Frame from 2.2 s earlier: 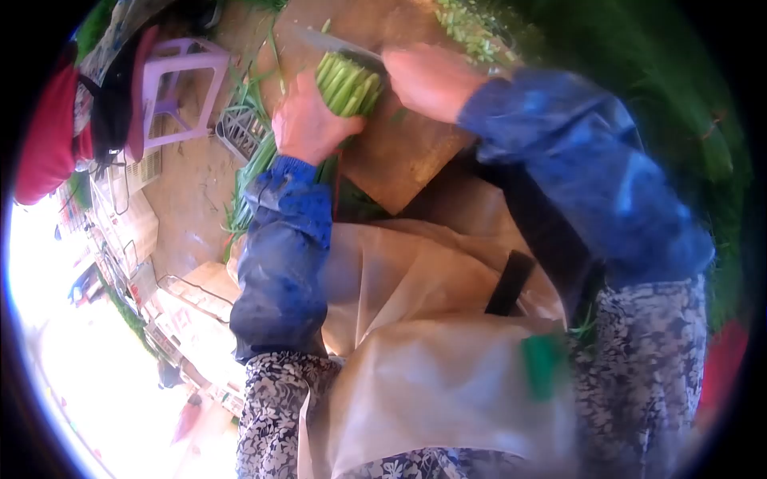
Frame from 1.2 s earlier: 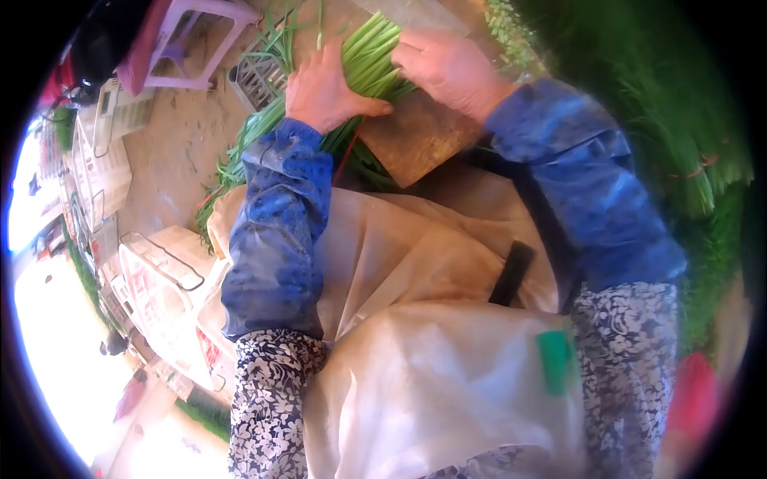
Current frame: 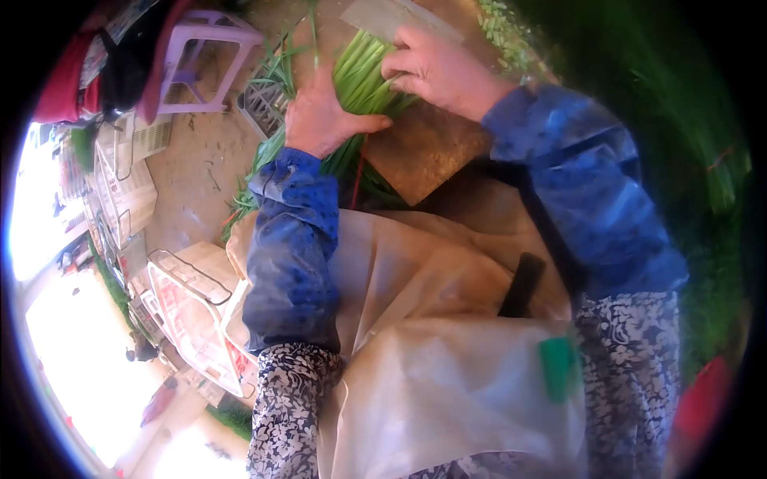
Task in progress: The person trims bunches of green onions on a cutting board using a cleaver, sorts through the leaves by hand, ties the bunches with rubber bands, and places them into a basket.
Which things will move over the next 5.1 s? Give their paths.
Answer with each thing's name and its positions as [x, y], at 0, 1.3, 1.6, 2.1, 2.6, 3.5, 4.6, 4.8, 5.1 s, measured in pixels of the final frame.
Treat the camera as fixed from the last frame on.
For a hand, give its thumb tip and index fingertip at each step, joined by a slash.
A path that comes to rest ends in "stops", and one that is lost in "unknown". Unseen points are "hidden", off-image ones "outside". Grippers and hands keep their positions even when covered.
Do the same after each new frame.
tied bunch of green onions: [330, 117] [342, 347] stops
tied bunch of green onions: hidden [315, 233] [328, 230] [356, 209] [334, 230] [322, 251] [326, 227] [324, 222] [316, 219]
left hand: [383, 122]/[337, 62] [272, 312]/[249, 305] [242, 302]/[224, 281] [330, 220]/[293, 174] [321, 207]/[295, 173] [324, 325]/[316, 329] [275, 223]/[246, 186] [272, 228]/[240, 191] [278, 230]/[237, 193]
right hand: [396, 83]/[390, 71] [342, 265]/[302, 259] [358, 277]/[323, 280] [399, 297]/[382, 288] [358, 255]/[346, 255] [362, 285]/[346, 280] [391, 267]/[359, 239] [390, 269]/[360, 240] [381, 274]/[347, 240]

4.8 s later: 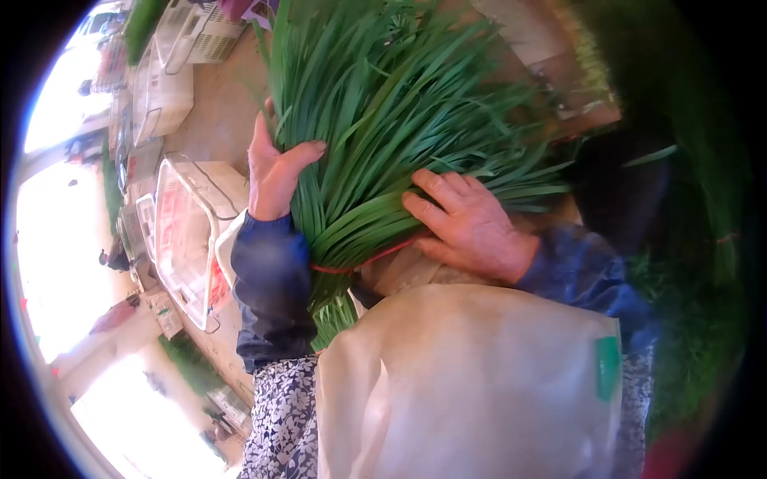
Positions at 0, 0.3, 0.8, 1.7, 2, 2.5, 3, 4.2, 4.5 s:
tied bunch of green onions: [378, 162] [372, 154] [369, 161] [355, 166] [360, 163] [392, 158] [350, 167] [372, 155] [352, 199]
left hand: [316, 144]/[296, 95] [323, 149]/[292, 95] [313, 150]/[277, 102] [322, 149]/[283, 97] [330, 149]/[283, 95] [362, 159]/[319, 86] [301, 168]/[245, 116] [312, 276]/[289, 180] [339, 291]/[326, 202]
right hand: [427, 245]/[409, 198] [417, 246]/[397, 190] [426, 246]/[411, 190] [389, 153]/[384, 145] [394, 152]/[391, 147] [425, 194]/[425, 169] [411, 235]/[405, 170] [554, 21]/outside [502, 58]/outside

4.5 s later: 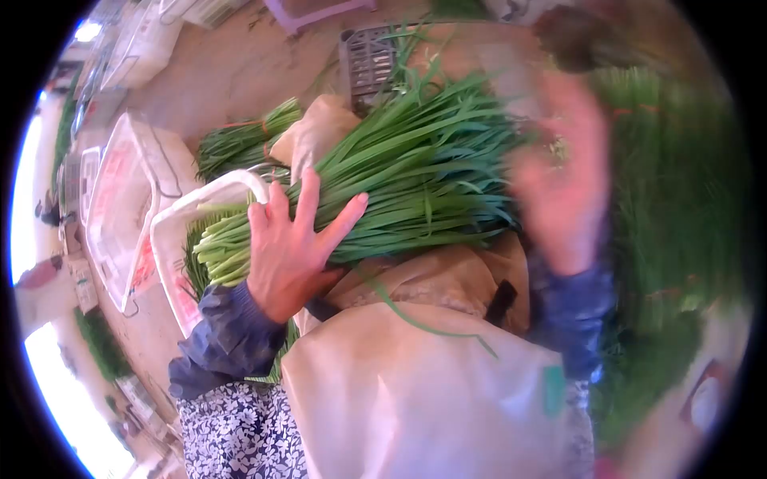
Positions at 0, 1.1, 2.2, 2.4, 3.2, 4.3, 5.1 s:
tied bunch of green onions: [372, 192] [286, 195] hidden [273, 166] [280, 225] [291, 208] [272, 213]
left hand: [330, 261]/[360, 188] [269, 278]/[270, 264] unknown
right hand: [519, 155]/[554, 85] [336, 160]/[311, 106] unknown

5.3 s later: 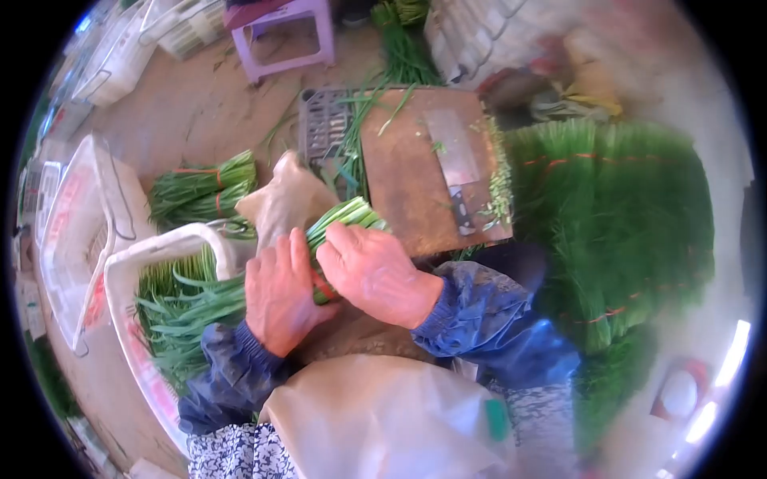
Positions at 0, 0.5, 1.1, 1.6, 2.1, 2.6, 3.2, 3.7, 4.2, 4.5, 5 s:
tied bunch of green onions: [276, 281] [274, 289] [271, 284] [283, 283] [298, 274] [275, 254] [324, 255] [298, 285] [312, 285] [309, 284] [293, 275]
left hand: [328, 304]/[299, 230] [324, 306]/[290, 230] [285, 282]/[274, 203] [300, 285]/[276, 212] [322, 253]/[279, 191] [294, 215]/[271, 172] [310, 254]/[277, 202] [314, 285]/[273, 211] [319, 272]/[278, 202] [324, 268]/[284, 200] [308, 292]/[266, 199]
right hand: [336, 267]/[341, 264] [487, 204]/[490, 188] [440, 197]/[443, 183] [343, 248]/[353, 223] [343, 250]/[356, 229] [328, 223]/[347, 203] [379, 242]/[387, 235] [425, 221]/[427, 218] [375, 242]/[368, 227] [373, 244]/[371, 236] [395, 224]/[390, 212]

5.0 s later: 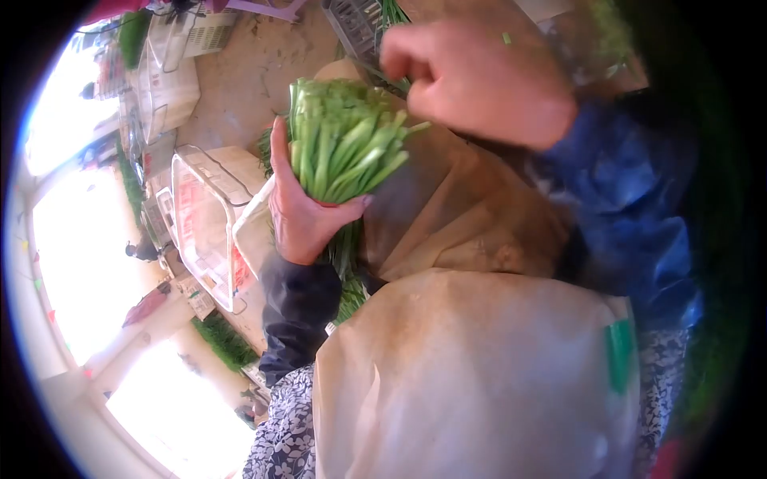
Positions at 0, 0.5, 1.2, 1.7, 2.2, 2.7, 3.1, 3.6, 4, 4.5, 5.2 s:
tied bunch of green onions: [338, 186] [320, 197] [351, 218] [346, 231] [351, 214] [359, 201] [348, 212] [325, 66] [414, 25] [427, 41] [409, 27]
steel cleaver: [549, 10] [549, 10] [549, 10] [549, 10] [549, 10] [549, 10] [549, 10] outside outside [580, 31] outside
left hand: [364, 198]/[278, 123] [333, 206]/[306, 138] [323, 219]/[360, 141] [365, 219]/[352, 125] [348, 177]/[337, 110] [360, 177]/[344, 105] [351, 180]/[335, 105] [383, 40]/outside [479, 54]/outside [493, 56]/outside [460, 48]/outside
right hand: [420, 82]/[409, 69] [426, 144]/[392, 119] [385, 110]/[422, 75] [370, 165]/[363, 85] [397, 149]/[412, 137] [440, 83]/[443, 77] [667, 28]/[673, 25] [571, 59]/[560, 19] [600, 9]/[602, 11] [594, 98]/[603, 107] [590, 55]/[592, 47]

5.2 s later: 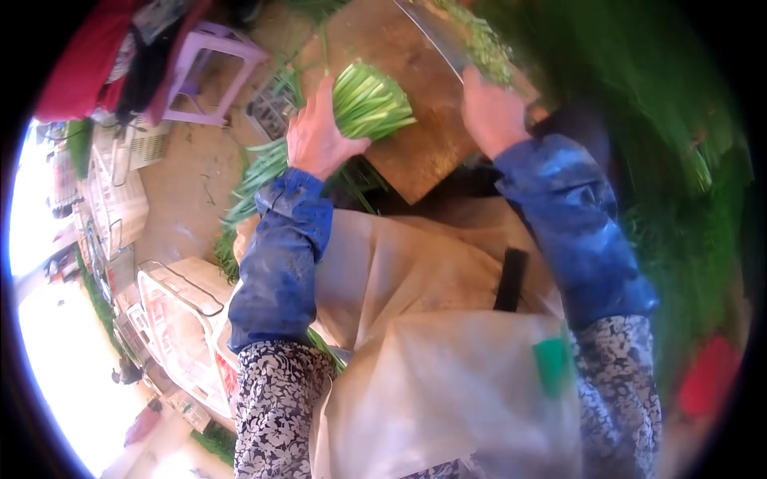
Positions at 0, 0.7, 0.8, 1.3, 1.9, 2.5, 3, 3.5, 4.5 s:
tied bunch of green onions: [318, 134] [228, 129] [234, 138] [247, 212] [243, 250] [216, 337] [271, 299] [271, 315] [284, 296]
steel cleaver: [437, 42] [361, 159] stops
left hand: [361, 138]/[327, 76] [278, 157]/[163, 112] [289, 164]/[168, 113] [303, 232]/[195, 181] [310, 228]/[220, 192] [278, 328]/[171, 276] [306, 331]/[240, 293] [309, 324]/[246, 294] [312, 321]/[247, 291]
right hand: [467, 100]/[468, 90] [365, 94]/[351, 59] [332, 102]/[308, 58] [306, 136]/[312, 136] [281, 240]/[254, 227] [280, 296]/[277, 287] [618, 70]/[609, 45] [332, 299]/[307, 293] [355, 276]/[328, 277]

